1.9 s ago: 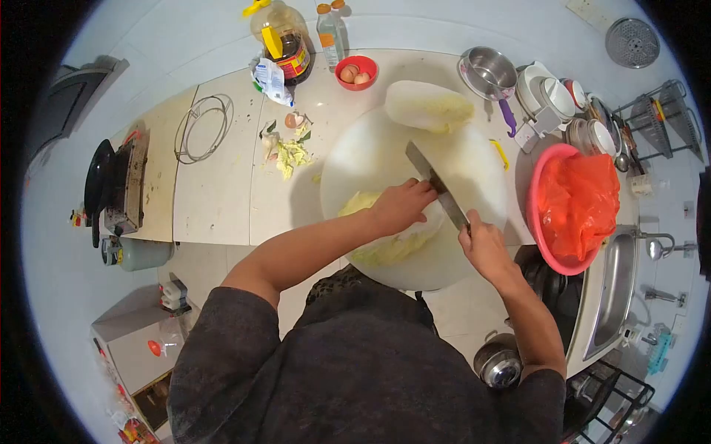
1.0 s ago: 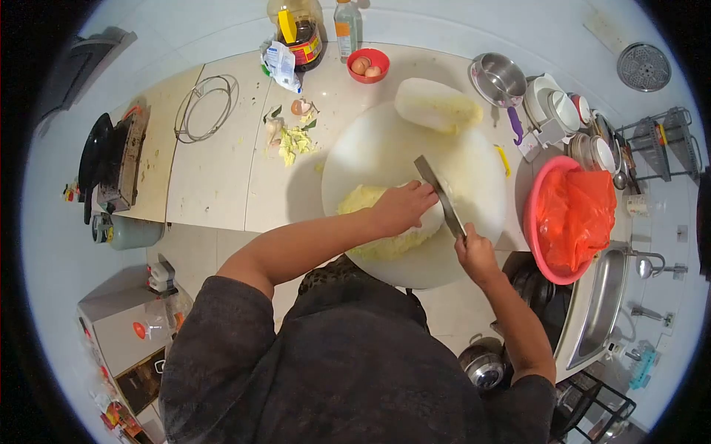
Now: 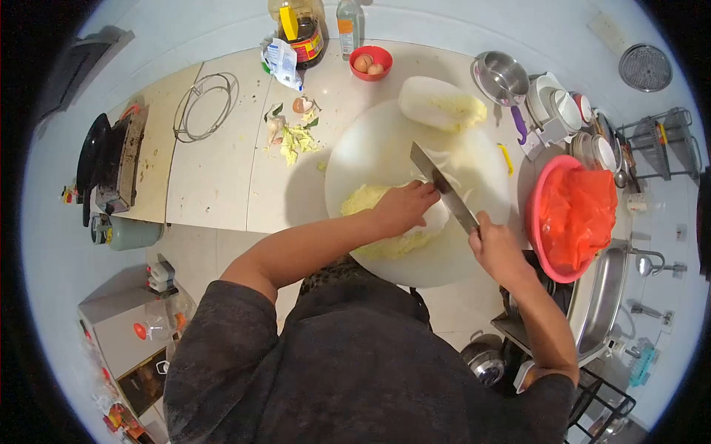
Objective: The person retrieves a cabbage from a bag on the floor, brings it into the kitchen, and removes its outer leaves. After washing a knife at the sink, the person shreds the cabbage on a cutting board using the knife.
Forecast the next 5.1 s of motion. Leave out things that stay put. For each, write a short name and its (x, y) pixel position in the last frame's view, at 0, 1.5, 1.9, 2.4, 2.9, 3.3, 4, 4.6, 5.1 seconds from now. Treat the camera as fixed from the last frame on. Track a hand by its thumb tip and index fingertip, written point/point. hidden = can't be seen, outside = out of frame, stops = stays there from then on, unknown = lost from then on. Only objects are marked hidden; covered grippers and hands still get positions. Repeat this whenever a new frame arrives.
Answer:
steel cleaver: (446, 189) (441, 193) (433, 196) (429, 192) (426, 193) (440, 206) (424, 197) stops
left hand: (421, 225)/(437, 195) (416, 226)/(431, 203) (412, 229)/(428, 211) (412, 231)/(426, 212) (412, 231)/(425, 212) (410, 232)/(426, 209) (408, 235)/(424, 212) (406, 235)/(419, 215) (405, 233)/(418, 211)
right hand: (470, 233)/(478, 227) (466, 233)/(472, 228) (452, 236)/(458, 230) (448, 237)/(454, 231) (445, 235)/(452, 231) (464, 248)/(472, 241) (444, 242)/(450, 235) stops

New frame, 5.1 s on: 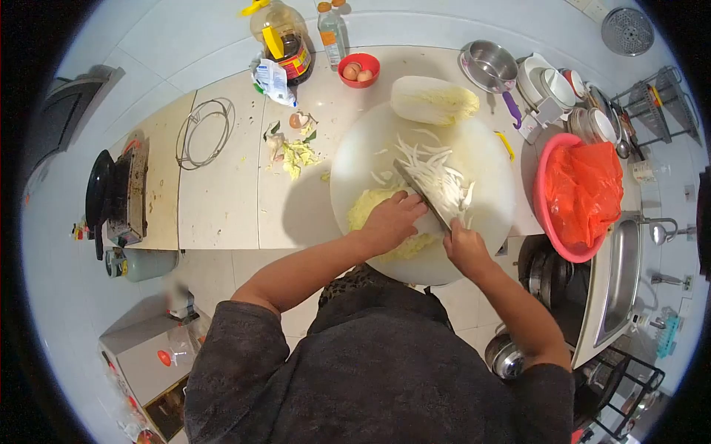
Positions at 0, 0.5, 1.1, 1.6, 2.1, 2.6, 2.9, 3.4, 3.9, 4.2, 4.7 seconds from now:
left hand: (413, 231)/(424, 209) (412, 234)/(422, 213) (408, 232)/(420, 210) (409, 232)/(419, 210) (409, 232)/(415, 212) (405, 234)/(412, 214) stops
right hand: (451, 237)/(457, 232) (446, 238)/(454, 234) (450, 241)/(457, 235) (447, 241)/(455, 235) (441, 236)/(448, 233) (455, 248)/(462, 242) (446, 241)/(453, 236) (442, 241)/(451, 237) (435, 240)/(443, 237) (445, 247)/(452, 243) (442, 244)/(449, 239)

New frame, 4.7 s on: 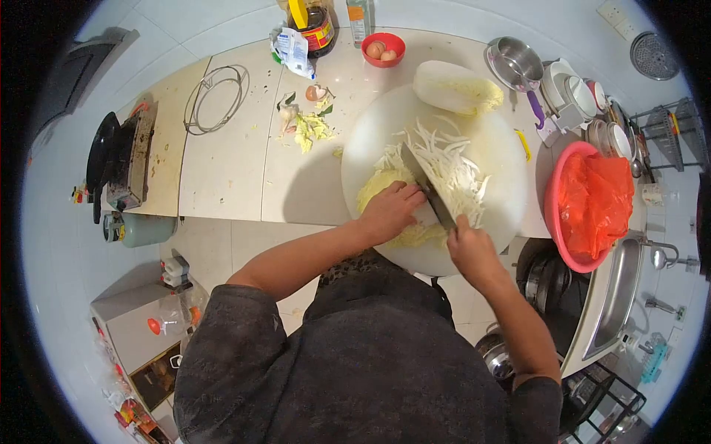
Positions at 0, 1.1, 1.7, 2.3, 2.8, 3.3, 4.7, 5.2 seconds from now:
steel cleaver: (430, 189) (423, 188) (424, 188) (428, 188) (425, 188) (428, 194) (431, 191) (412, 192)
napa cabbage half: (398, 209) (403, 210) (410, 213) (432, 219) (416, 213) (399, 210) (386, 208) (381, 206)
left hand: (412, 223)/(422, 201) (411, 218)/(415, 197) (404, 217)/(392, 178) (403, 237)/(400, 206) (395, 205)/(396, 175) (406, 224)/(413, 207) stops
right hand: (454, 235)/(461, 231) (442, 233)/(450, 231) (443, 232)/(452, 230) (445, 231)/(453, 231) (445, 230)/(452, 230) (458, 242)/(463, 241) (462, 238)/(468, 233) (439, 232)/(446, 227)

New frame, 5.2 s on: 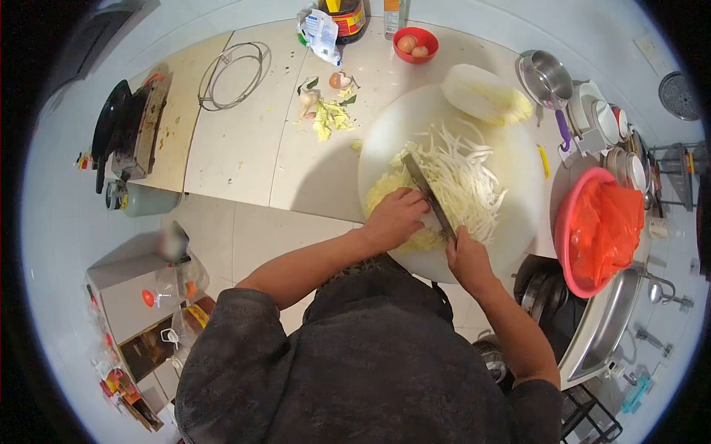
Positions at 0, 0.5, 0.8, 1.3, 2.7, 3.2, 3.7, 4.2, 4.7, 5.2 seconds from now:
steel cleaver: (430, 198) (437, 206) (430, 196) (453, 217) (475, 212) (455, 211) (464, 238) (518, 204) (495, 174) (485, 193)
napa cabbage half: (402, 213) (403, 216) (406, 218) (416, 225) (410, 215) (455, 236) (455, 236) (424, 216) (418, 212) (427, 209)
pile of shredded cabbage: (463, 186) (463, 186) (463, 186) (463, 186) (466, 198) (473, 189) (475, 190) (469, 202) (462, 199) (461, 201)
left hand: (420, 228)/(426, 212) (420, 227)/(424, 212) (417, 228)/(423, 211) (412, 221)/(403, 174) (397, 195)/(396, 152) (466, 291)/(488, 256) (506, 206)/(499, 205) (402, 216)/(384, 165) (406, 223)/(387, 164) (415, 213)/(417, 157)
right hand: (452, 242)/(460, 238) (461, 251)/(469, 248) (448, 243)/(456, 241) (483, 271)/(494, 266) (497, 267)/(508, 262) (480, 270)/(496, 266) (486, 287)/(502, 280) (532, 247)/(538, 239) (520, 214)/(523, 202) (494, 238)/(500, 228)

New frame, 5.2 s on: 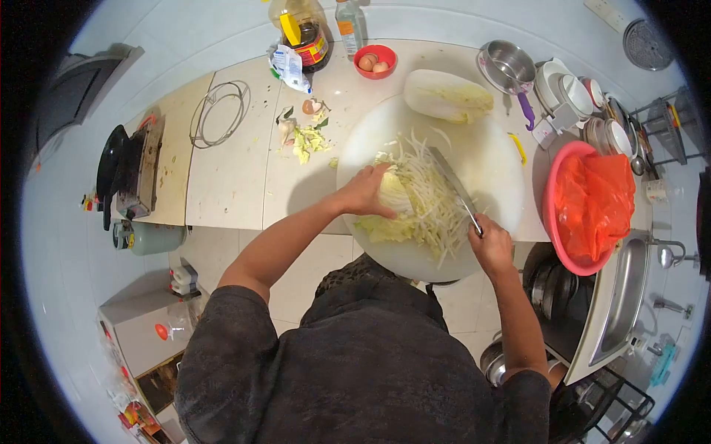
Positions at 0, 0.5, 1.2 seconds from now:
steel cleaver: (455, 186) (455, 198) (478, 183)
left hand: (391, 216)/(386, 164) (390, 212)/(394, 162) (377, 205)/(370, 178)
right hand: (472, 229)/(477, 218) (457, 236)/(464, 226) (487, 219)/(491, 207)

